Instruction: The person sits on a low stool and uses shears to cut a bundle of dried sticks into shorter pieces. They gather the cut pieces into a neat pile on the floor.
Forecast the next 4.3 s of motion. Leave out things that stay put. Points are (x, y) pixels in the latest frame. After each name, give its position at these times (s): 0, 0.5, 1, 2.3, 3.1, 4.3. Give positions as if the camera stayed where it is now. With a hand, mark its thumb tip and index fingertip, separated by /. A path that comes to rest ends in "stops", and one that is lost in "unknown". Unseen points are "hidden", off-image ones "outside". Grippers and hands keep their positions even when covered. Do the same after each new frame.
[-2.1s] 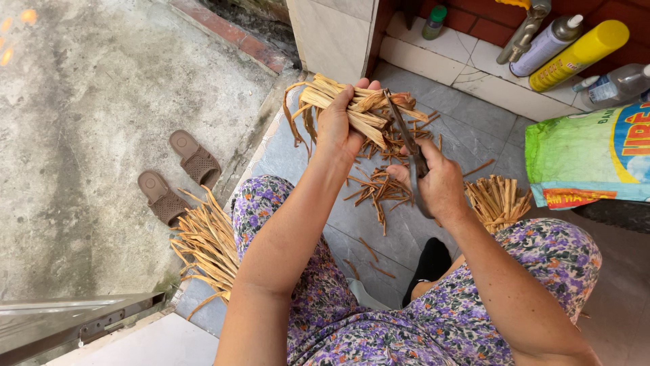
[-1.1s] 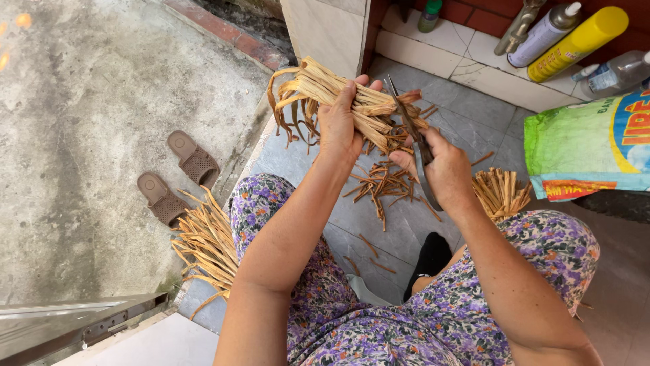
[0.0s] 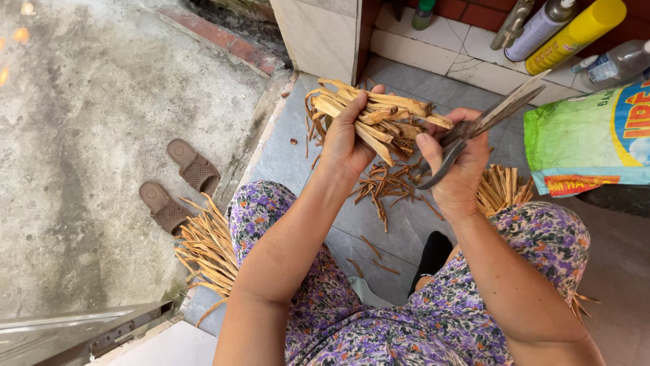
metal shears: (465, 132) (404, 150) (412, 150) (418, 138) (394, 171) (413, 148)
small bundle of dried stalks: (361, 116) (345, 105) (349, 110) (342, 104) (327, 93) (341, 100)
left hand: (361, 93)/(380, 89) (334, 84)/(353, 75) (343, 88)/(362, 80) (342, 86)/(348, 81) (319, 73)/(328, 54) (341, 84)/(346, 68)
right hand: (420, 139)/(448, 119) (386, 168)/(408, 138) (389, 161)/(412, 134) (394, 146)/(419, 109) (368, 183)/(388, 149) (388, 156)/(397, 144)

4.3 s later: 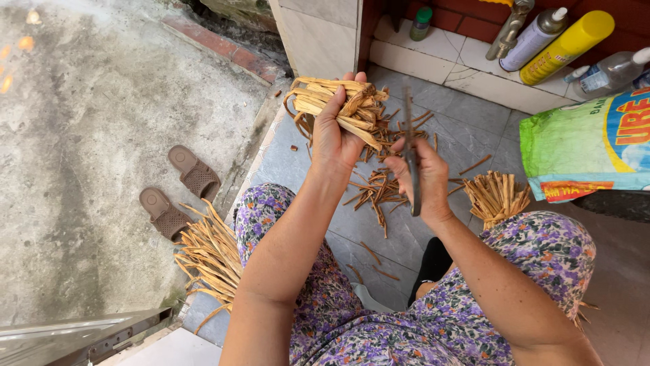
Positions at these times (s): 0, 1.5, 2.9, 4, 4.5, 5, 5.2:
metal shears: (410, 153) (406, 158) (372, 227) (429, 164) (447, 163) (457, 162) (459, 170)
small bundle of dried stalks: (340, 106) (395, 175) (339, 121) (365, 136) (366, 136) (370, 146) (369, 142)
left hand: (341, 90)/(345, 75) (426, 206)/(426, 199) (343, 93)/(365, 86) (378, 132)/(379, 130) (381, 131)/(385, 122) (386, 148)/(388, 127) (386, 143)/(389, 122)
right hand: (386, 160)/(395, 149) (393, 175)/(403, 153) (368, 237)/(371, 214) (408, 183)/(423, 146) (421, 182)/(437, 147) (433, 173)/(443, 151) (432, 183)/(445, 153)

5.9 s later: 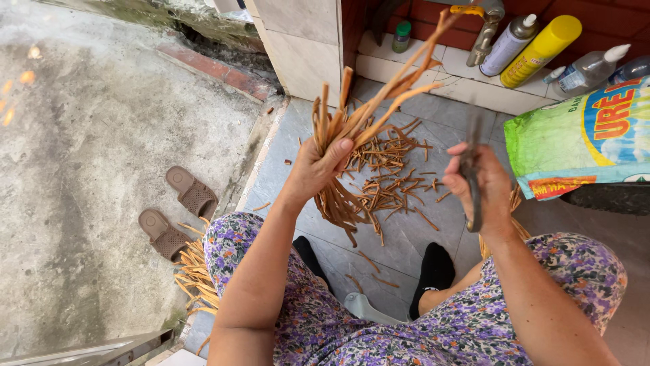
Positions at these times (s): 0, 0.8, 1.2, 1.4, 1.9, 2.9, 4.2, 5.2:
metal shears: (470, 168) (432, 177) (445, 171) (441, 171) (430, 181) (437, 174) (432, 168) (403, 184)
small bundle of dried stalks: (335, 148) (338, 151) (328, 149) (328, 152) (327, 151) (324, 153) (313, 154) (296, 145)
left hand: (348, 139)/(356, 141) (353, 141)/(359, 158) (338, 134)/(349, 144) (342, 138)/(347, 143) (348, 139)/(350, 131) (350, 140)/(350, 143) (322, 133)/(331, 131) (293, 123)/(310, 115)
right hand: (441, 177)/(454, 152) (407, 196)/(419, 166) (421, 185)/(427, 158) (417, 188)/(425, 161) (410, 202)/(412, 176) (417, 190)/(419, 178) (422, 182)/(413, 169) (401, 196)/(385, 189)

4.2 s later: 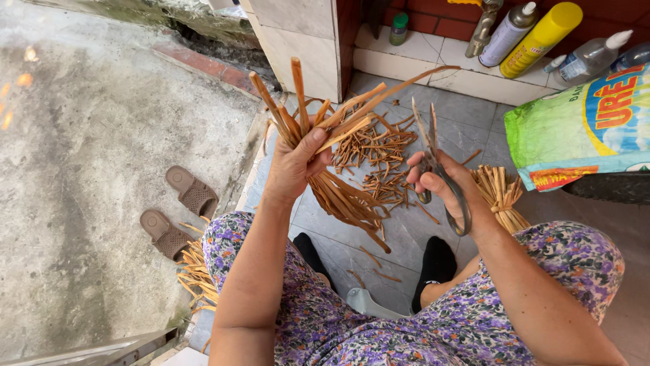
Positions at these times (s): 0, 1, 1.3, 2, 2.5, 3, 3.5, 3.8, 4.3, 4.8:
metal shears: (432, 163) (401, 180) (407, 161) (398, 205) (402, 168) (425, 156) (446, 148) (387, 200) (420, 162) (425, 161)
small bundle of dried stalks: (310, 150) (292, 142) (309, 153) (313, 199) (328, 204) (332, 205) (313, 199) (309, 205) (323, 199) (329, 199)
left hand: (319, 130)/(328, 127) (289, 120)/(306, 111) (311, 133)/(328, 129) (288, 184)/(334, 209) (317, 193)/(346, 214) (326, 198)/(355, 224) (295, 184)/(323, 202) (289, 193)/(315, 218) (311, 183)/(339, 209) (320, 185)/(344, 206)
right hand: (422, 177)/(412, 164) (400, 192)/(384, 185) (409, 165)/(389, 169) (396, 226)/(381, 212) (388, 188)/(381, 165) (400, 170)/(400, 147) (430, 163)/(419, 154) (380, 216)/(363, 204) (393, 178)/(397, 151) (397, 180)/(399, 156)

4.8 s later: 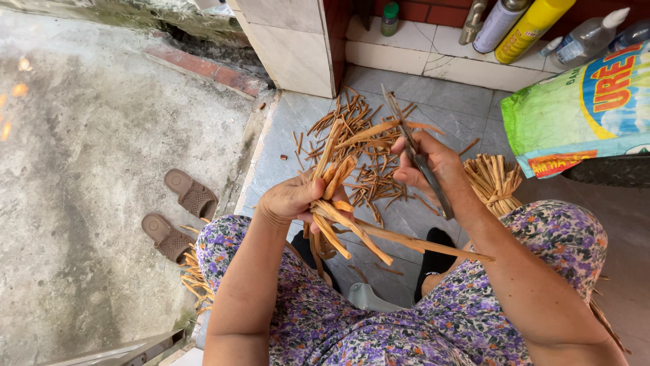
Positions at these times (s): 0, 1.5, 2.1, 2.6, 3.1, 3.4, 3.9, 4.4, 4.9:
metal shears: (416, 156) (390, 189) (402, 232) (396, 229) stops
small bundle of dried stalks: (325, 197) (320, 134) (306, 136) (332, 138) (333, 141) (307, 152) (283, 160) (141, 265) hidden
single dried stalk: hidden hidden hidden hidden hidden hidden (282, 115) (309, 142) (285, 228)
left hand: (315, 183)/(341, 203) (330, 114)/(333, 95) (317, 114)/(303, 77) (344, 115)/(322, 83) (357, 139)/(346, 117) (325, 147)/(309, 131) (295, 146)/(294, 139) (103, 233)/(108, 232) (281, 305)/(264, 309)
right hand: (393, 175)/(394, 150) (388, 204)/(397, 190) (401, 220)/(392, 208) (327, 179)/(334, 160) (327, 73)/(322, 78) (311, 130)/(311, 126) (294, 129)/(288, 136) (301, 158)/(300, 159) (288, 252)/(296, 247)

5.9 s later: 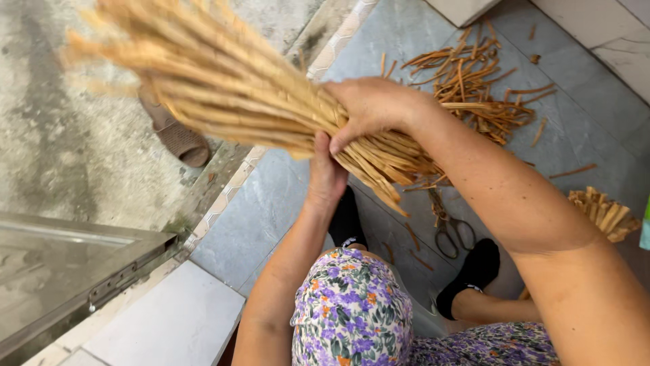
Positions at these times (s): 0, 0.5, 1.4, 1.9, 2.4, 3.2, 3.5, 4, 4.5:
metal shears: (447, 223) (447, 223) (447, 223) (447, 223) (447, 223) (447, 223) (447, 223) (442, 200) (434, 214)
large bundle of dried stalks: (284, 110) (383, 136) (419, 123) (465, 101) (453, 108) (428, 135) (512, 125) (386, 106) (378, 139)
left hand: (318, 137)/(337, 117) (350, 165)/(369, 170) (381, 179)/(371, 146) (396, 157)/(396, 102) (388, 173)/(389, 118) (377, 172)/(385, 141) (380, 156)/(375, 133) (358, 97)/(355, 49) (407, 167)/(427, 108)
right hand: (337, 155)/(323, 100) (362, 159)/(371, 115) (422, 124)/(422, 114) (480, 143)/(488, 128) (452, 198)/(442, 202) (401, 176)/(392, 171) (396, 164)/(390, 155) (430, 214)/(450, 200) (429, 211)/(442, 202)

